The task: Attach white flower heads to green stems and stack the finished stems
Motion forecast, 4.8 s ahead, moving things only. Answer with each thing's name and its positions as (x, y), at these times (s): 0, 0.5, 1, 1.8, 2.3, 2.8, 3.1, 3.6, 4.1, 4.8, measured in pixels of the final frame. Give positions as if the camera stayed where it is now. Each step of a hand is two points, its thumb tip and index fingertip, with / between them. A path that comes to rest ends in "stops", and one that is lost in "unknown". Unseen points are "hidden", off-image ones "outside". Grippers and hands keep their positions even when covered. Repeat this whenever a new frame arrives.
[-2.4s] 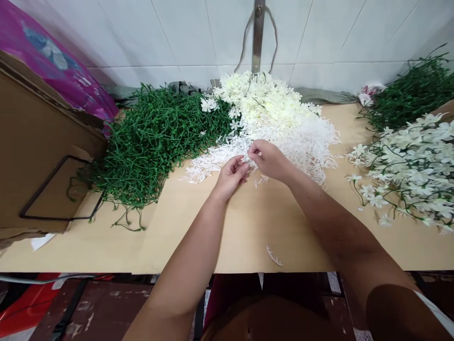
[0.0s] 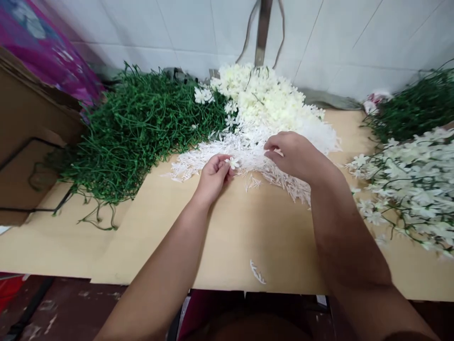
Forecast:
left hand: (235, 161)/(232, 160) (239, 163)/(234, 160) (238, 162)/(235, 159) (248, 164)/(245, 159) (231, 154)/(232, 161) (230, 164)/(232, 156) (231, 162)/(232, 162) (238, 159)/(231, 160) (235, 157)/(227, 160) (231, 155)/(223, 159)
right hand: (267, 153)/(265, 155) (285, 141)/(279, 143) (286, 132)/(282, 131) (250, 154)/(241, 127) (243, 162)/(240, 163) (254, 146)/(250, 150) (241, 149)/(244, 150) (237, 154)/(242, 156) (233, 161)/(238, 158) (228, 163)/(234, 161)

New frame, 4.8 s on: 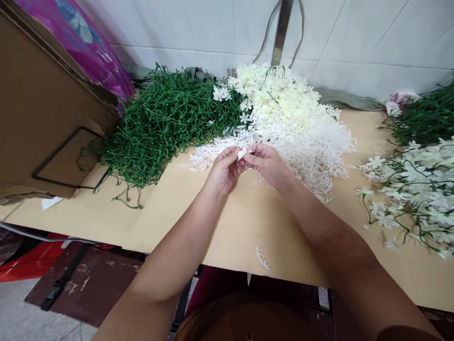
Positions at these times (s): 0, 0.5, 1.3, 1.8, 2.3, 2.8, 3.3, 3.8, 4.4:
white flower head: (242, 153) (236, 153) (238, 155) (244, 154) (244, 154) (244, 154) (244, 154) (250, 155) (256, 150)
left hand: (244, 149)/(237, 153) (242, 151)/(239, 151) (246, 154)/(239, 156) (247, 149)/(240, 151) (248, 149)/(241, 151) (249, 151)/(240, 155) (250, 157)/(243, 159) (219, 135)/(224, 130) (205, 72)/(204, 73)
right hand: (242, 156)/(246, 155) (238, 152)/(244, 154) (240, 156)/(242, 160) (243, 150)/(250, 149) (242, 150)/(249, 150) (248, 151)/(250, 156) (244, 156)/(247, 154) (246, 157)/(251, 157) (250, 151)/(256, 151)

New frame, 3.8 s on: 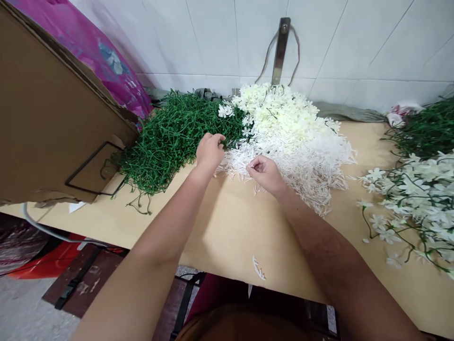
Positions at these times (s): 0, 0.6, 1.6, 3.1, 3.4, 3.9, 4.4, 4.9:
white flower head: (250, 168) (254, 163) (253, 170) (248, 169) (247, 170) (244, 171) (241, 174) (242, 176)
forked green stem: hidden (207, 95) (186, 143) (234, 188) (234, 189) (237, 187) (240, 184) (241, 186)
left hand: (222, 149)/(227, 144) (210, 97)/(210, 98) (188, 140)/(188, 141) (248, 172)/(243, 175) (248, 172)/(244, 176) (246, 170)/(239, 175) (244, 171)/(236, 177) (247, 169)/(236, 178)
right hand: (246, 169)/(251, 169) (248, 164)/(255, 164) (249, 164)/(256, 164) (248, 166)/(253, 166) (246, 168)/(252, 167) (239, 174)/(247, 171) (235, 179)/(244, 174) (237, 180)/(243, 174)

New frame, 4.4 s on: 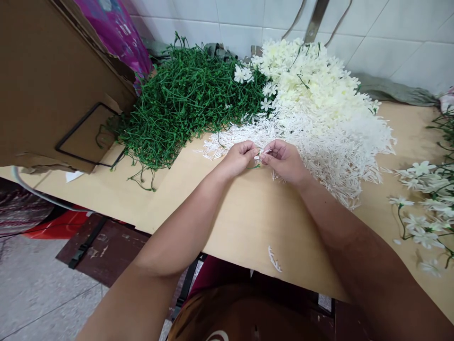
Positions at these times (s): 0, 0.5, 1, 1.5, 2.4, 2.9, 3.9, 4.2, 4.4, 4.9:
white flower head: (260, 153) (261, 156) (262, 155) (261, 159) (261, 156) (261, 154) (266, 201) stops
forked green stem: (255, 166) (257, 167) (255, 170) (258, 171) (253, 169) (251, 168) (238, 194) stops
left hand: (264, 151)/(253, 157) (269, 148)/(253, 158) (270, 148)/(254, 161) (267, 150)/(257, 161) (269, 151)/(254, 159) (271, 148)/(254, 157) (259, 145)/(256, 158) stops
right hand: (254, 158)/(264, 153) (255, 159)/(263, 153) (255, 159)/(265, 155) (254, 162)/(266, 158) (254, 160)/(265, 156) (252, 157)/(264, 154) (284, 181)/(284, 180) (285, 134)/(288, 136) (291, 134)/(292, 135) (276, 118)/(284, 120)

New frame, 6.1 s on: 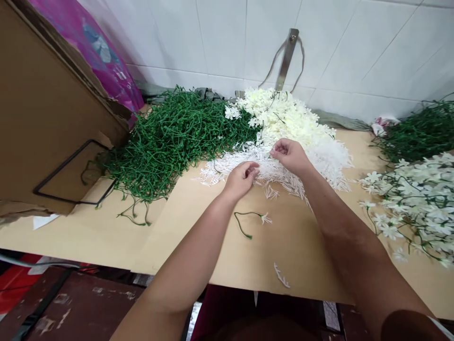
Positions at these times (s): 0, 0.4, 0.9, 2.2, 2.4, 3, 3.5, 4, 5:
white flower head: (266, 219) (266, 219) (266, 219) (266, 219) (266, 219) (266, 219) (252, 216) (262, 198) (266, 195)
forked green stem: (239, 216) (239, 216) (239, 216) (239, 216) (239, 216) (239, 216) (242, 203) (256, 190) (263, 181)
white flower head: (272, 153) (261, 170) (260, 169) (261, 169) (260, 170) (271, 163) hidden hidden hidden
left hand: (257, 171)/(259, 169) (265, 170)/(257, 174) (261, 167)/(252, 176) (262, 172)/(257, 177) (262, 173)/(257, 176) (262, 174)/(255, 174) (249, 175)/(248, 177) (254, 202)/(258, 200) (265, 181)/(268, 182)
right hand: (267, 154)/(274, 153) (259, 172)/(268, 169) (260, 166)/(265, 166) (265, 168)/(265, 170) (263, 170)/(264, 172) (266, 164)/(274, 165) (254, 215)/(257, 220) (265, 198)/(267, 199) (268, 199)/(273, 196)

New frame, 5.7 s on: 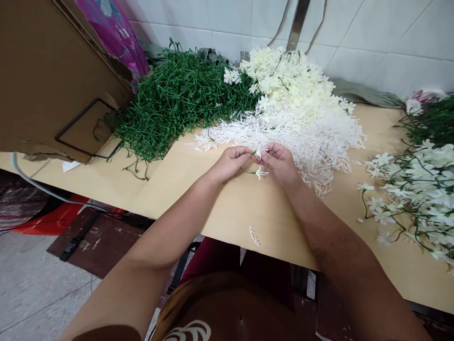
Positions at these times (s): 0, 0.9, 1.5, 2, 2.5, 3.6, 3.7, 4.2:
left hand: (255, 155)/(256, 160) (259, 154)/(251, 162) (261, 157)/(246, 165) (259, 151)/(246, 164) (258, 151)/(249, 164) (259, 149)/(250, 162) (261, 152)/(250, 163) (261, 152)/(254, 163)
right hand: (260, 152)/(264, 153) (252, 156)/(260, 156) (249, 159)/(257, 160) (252, 155)/(257, 159) (248, 158)/(256, 160) (257, 153)/(261, 156) (257, 152)/(261, 156) (254, 156)/(259, 157)

